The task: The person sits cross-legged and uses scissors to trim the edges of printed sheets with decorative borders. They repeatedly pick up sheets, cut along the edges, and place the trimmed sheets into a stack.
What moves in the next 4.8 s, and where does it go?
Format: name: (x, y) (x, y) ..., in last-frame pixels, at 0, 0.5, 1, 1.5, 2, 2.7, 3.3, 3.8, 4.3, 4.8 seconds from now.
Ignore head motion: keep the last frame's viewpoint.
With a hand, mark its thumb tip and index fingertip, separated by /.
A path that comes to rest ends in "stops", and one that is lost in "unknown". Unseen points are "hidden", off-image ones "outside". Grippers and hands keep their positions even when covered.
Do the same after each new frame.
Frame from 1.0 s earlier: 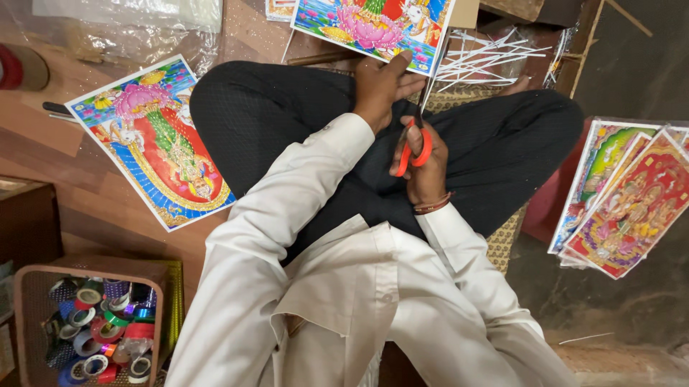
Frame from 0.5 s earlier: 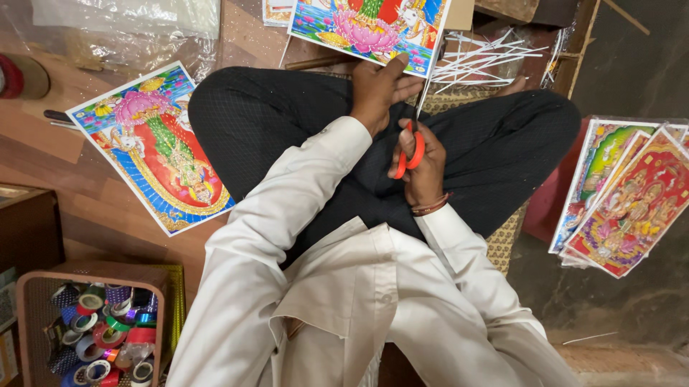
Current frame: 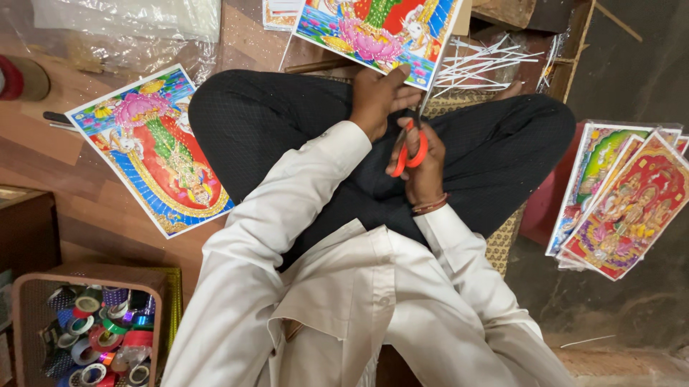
orange-handled scissors: (415, 128) (418, 124) (422, 120) (424, 117) (424, 115) (432, 112) (444, 100) (448, 96) (446, 92) (452, 90)
blue and red goddess print: (377, 28) (380, 30) (390, 26) (387, 25) (387, 20) (396, 24) (397, 29) (393, 29) (390, 31) (388, 39)
left hand: (405, 67)/(408, 66) (405, 74)/(410, 70) (407, 82)/(409, 76) (407, 85)/(408, 82) (403, 85)/(404, 80) (401, 99)/(401, 92) (397, 109)/(397, 102) (395, 110)/(397, 102) (393, 112)/(394, 103) (387, 119)/(389, 110)
right hand: (414, 128)/(399, 123) (419, 117)/(405, 119) (431, 107)/(409, 118) (431, 99)/(413, 120) (428, 99)/(413, 119) (438, 91)/(420, 107) (452, 76)/(431, 89) (453, 73)/(434, 84) (450, 68)/(436, 87) (456, 66)/(438, 81)

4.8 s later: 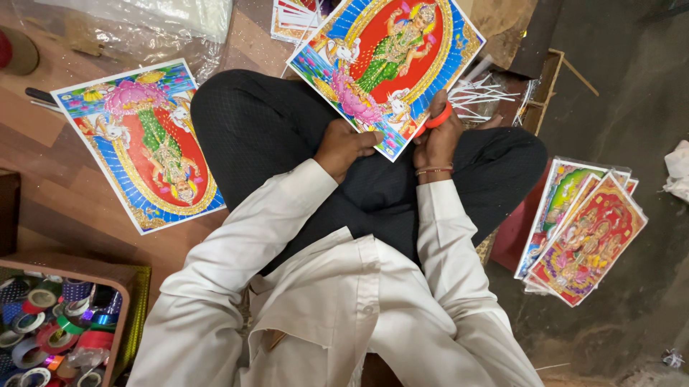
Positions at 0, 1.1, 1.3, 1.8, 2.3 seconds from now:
orange-handled scissors: (439, 116) (375, 189) stops
blue and red goddess print: (388, 61) (402, 8) outside outside outside
left hand: (380, 134)/(382, 126) (342, 67)/(348, 10) (345, 52)/(356, 1) (350, 47)/outside (361, 47)/(354, 3)
right hand: (446, 93)/(429, 106) (426, 108)/(449, 48) (431, 74)/(450, 30) (429, 66)/(454, 25) (426, 61)/(455, 22)

